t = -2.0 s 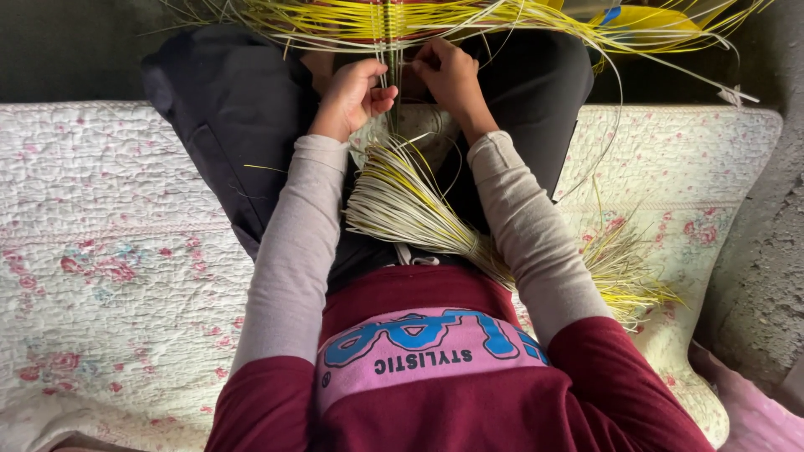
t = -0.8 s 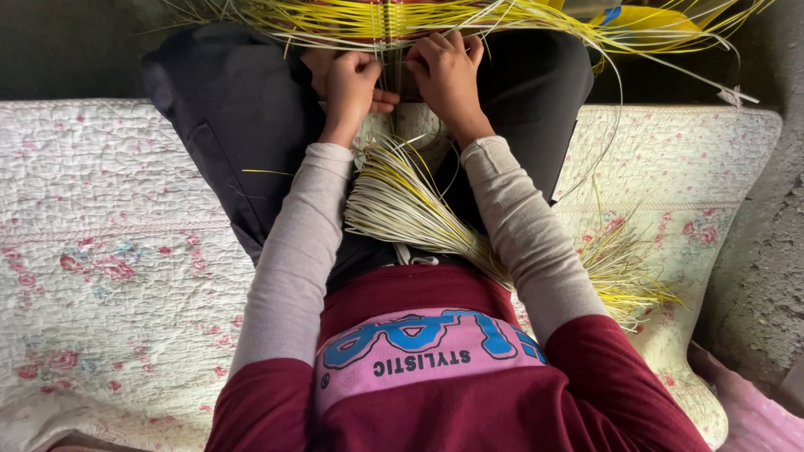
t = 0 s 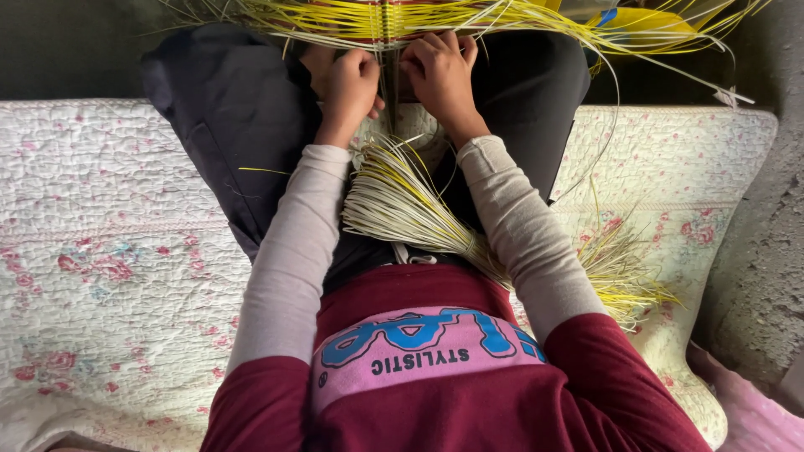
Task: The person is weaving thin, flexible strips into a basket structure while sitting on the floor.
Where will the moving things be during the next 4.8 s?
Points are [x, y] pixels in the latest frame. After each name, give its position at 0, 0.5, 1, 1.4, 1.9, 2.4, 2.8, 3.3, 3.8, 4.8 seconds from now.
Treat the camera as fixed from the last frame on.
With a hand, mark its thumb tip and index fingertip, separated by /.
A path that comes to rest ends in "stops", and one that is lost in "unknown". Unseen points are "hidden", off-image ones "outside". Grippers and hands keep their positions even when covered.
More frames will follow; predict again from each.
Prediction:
thin cream weaving strip: [389, 50] [376, 50] [375, 50] [374, 52] [367, 55] [370, 50] [374, 50] [376, 50] [382, 51] [614, 22]
left hand: [373, 66]/[378, 72] [360, 68]/[368, 65] [312, 52]/[324, 47] [363, 57]/[368, 61] [369, 59]/[375, 62] [370, 59]/[374, 63] [359, 56]/[362, 59] [340, 60]/[338, 58] [371, 58]/[377, 59] [360, 56]/[362, 58]
right hand: [408, 64]/[410, 60] [405, 65]/[410, 61] [414, 60]/[417, 59] [404, 62]/[407, 58] [405, 68]/[408, 62] [407, 67]/[410, 61] [406, 64]/[407, 58] [406, 63]/[407, 58] [404, 66]/[404, 58] outside

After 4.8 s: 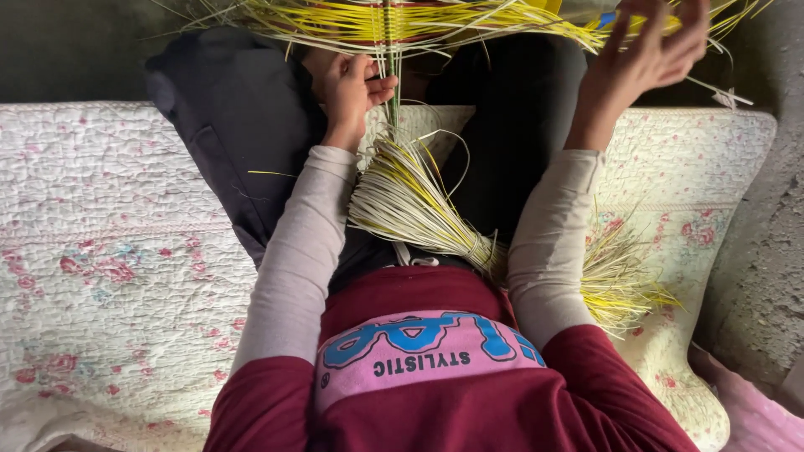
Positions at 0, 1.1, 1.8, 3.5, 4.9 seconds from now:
thin cream weaving strip: [616, 25] outside [405, 20] [362, 39] [388, 55]
left hand: [363, 58]/[365, 59] outside [407, 63]/[402, 47] [379, 58]/[375, 56] [378, 59]/[381, 64]
right hand: outside outside [446, 2]/[431, 20] unknown

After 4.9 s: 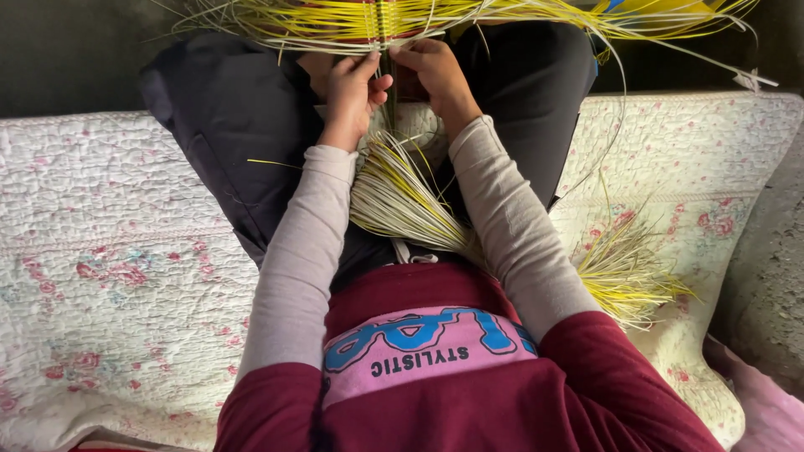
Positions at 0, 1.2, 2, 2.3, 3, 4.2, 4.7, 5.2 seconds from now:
long cream weaving strip: hidden hidden hidden hidden [358, 168] [247, 138] [190, 61] outside
left hand: [373, 53]/[376, 58] [373, 45]/[374, 46] [358, 177]/[362, 170] [349, 166]/[354, 150] [339, 173]/[342, 163] outside outside [387, 90]/[402, 92]
right hand: [397, 53]/[396, 59] [397, 44]/[391, 43] [426, 125]/[418, 117] [415, 132]/[408, 123] [363, 155]/[341, 147] [365, 174]/[364, 180] [347, 127]/[348, 130] outside

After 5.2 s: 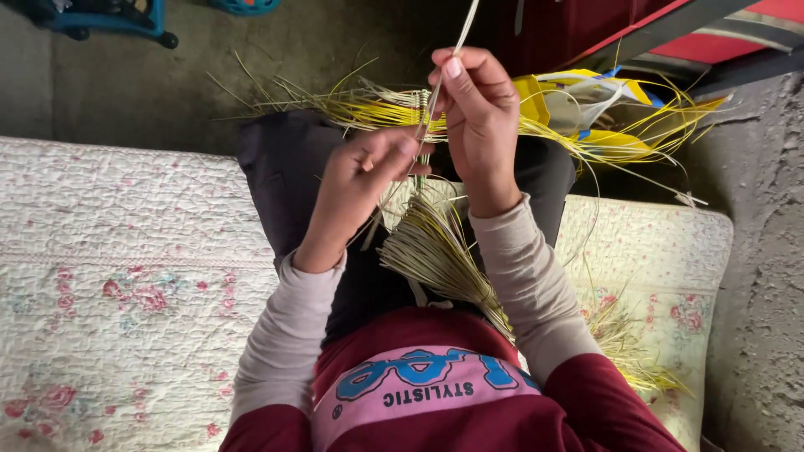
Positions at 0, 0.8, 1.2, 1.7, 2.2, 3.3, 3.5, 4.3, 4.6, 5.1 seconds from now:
long cream weaving strip: [450, 60] [401, 107] [404, 107] [392, 83] [396, 98] [386, 98] [375, 93] [293, 92] [355, 92] [351, 97]
left hand: [408, 149]/[417, 153] [420, 131]/[424, 123] [423, 117]/[425, 105] [409, 108]/[408, 88] [413, 128]/[411, 118] [404, 125]/[403, 111] [395, 121]/[398, 108] [274, 98]/[272, 83] [384, 123]/[381, 110] [363, 113]/[364, 100]
right hand: [454, 67]/[443, 57] [422, 142]/[428, 136] [420, 166]/[425, 161] [417, 170]/[420, 167] [417, 157]/[416, 154] [416, 138]/[421, 121] [404, 137]/[415, 139] [504, 122]/[510, 122] [407, 136]/[421, 91] [400, 160]/[406, 159]

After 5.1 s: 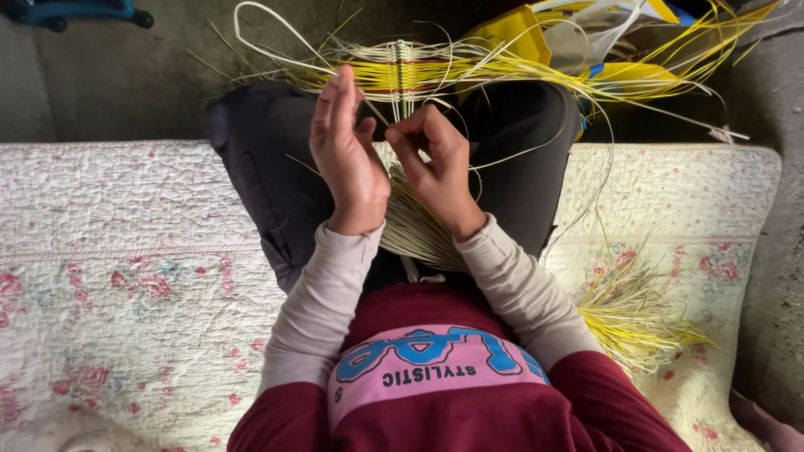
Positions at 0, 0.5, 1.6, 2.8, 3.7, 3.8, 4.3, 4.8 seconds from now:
long cream weaving strip: [332, 72] [344, 110] [428, 139] [431, 147] [423, 137] [425, 132] [417, 140] [418, 132]
left hand: [347, 89]/[348, 73] [304, 86]/[302, 72] [421, 157]/[419, 155] [430, 162]/[430, 131] [421, 143]/[422, 127] [430, 145]/[429, 130] [413, 138]/[415, 130] [418, 130]/[417, 117]
right hand: [392, 140]/[397, 139] [412, 178]/[421, 181] [432, 140]/[434, 138] [443, 152]/[442, 141] [428, 153]/[422, 149] [431, 145]/[425, 142] [423, 148]/[418, 147] [425, 141]/[421, 135]

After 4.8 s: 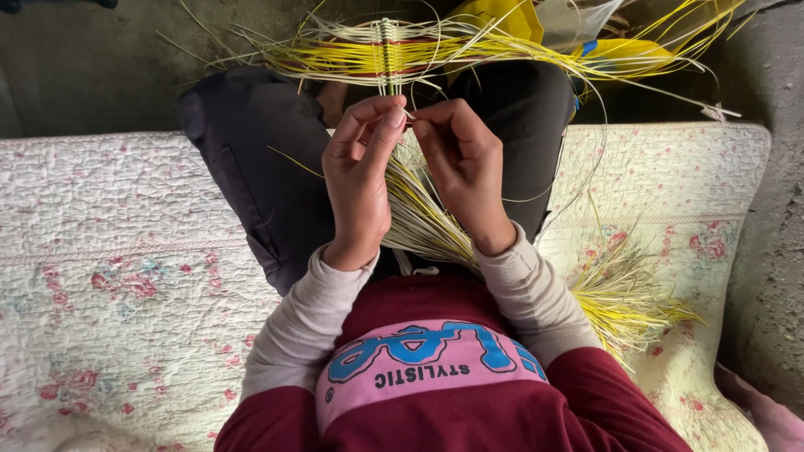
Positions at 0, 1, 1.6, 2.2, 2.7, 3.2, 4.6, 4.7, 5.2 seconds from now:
long cream weaving strip: [410, 117] [494, 47] [320, 130] [348, 106] [381, 88] [467, 51] [402, 97] stops
left hand: [410, 115]/[408, 100] [448, 162]/[460, 120] [315, 97]/[334, 97] [335, 70]/[349, 60] [378, 59]/[397, 67] [445, 55]/[462, 61] [383, 102]/[395, 102] stops
right hand: [418, 126]/[413, 120] [488, 75]/[479, 75] [609, 33]/[659, 19] [372, 163]/[367, 159] [379, 153]/[366, 140] [407, 124]/[408, 116] [415, 97]/[423, 94] [419, 95]/[427, 95] [413, 94]/[416, 92]

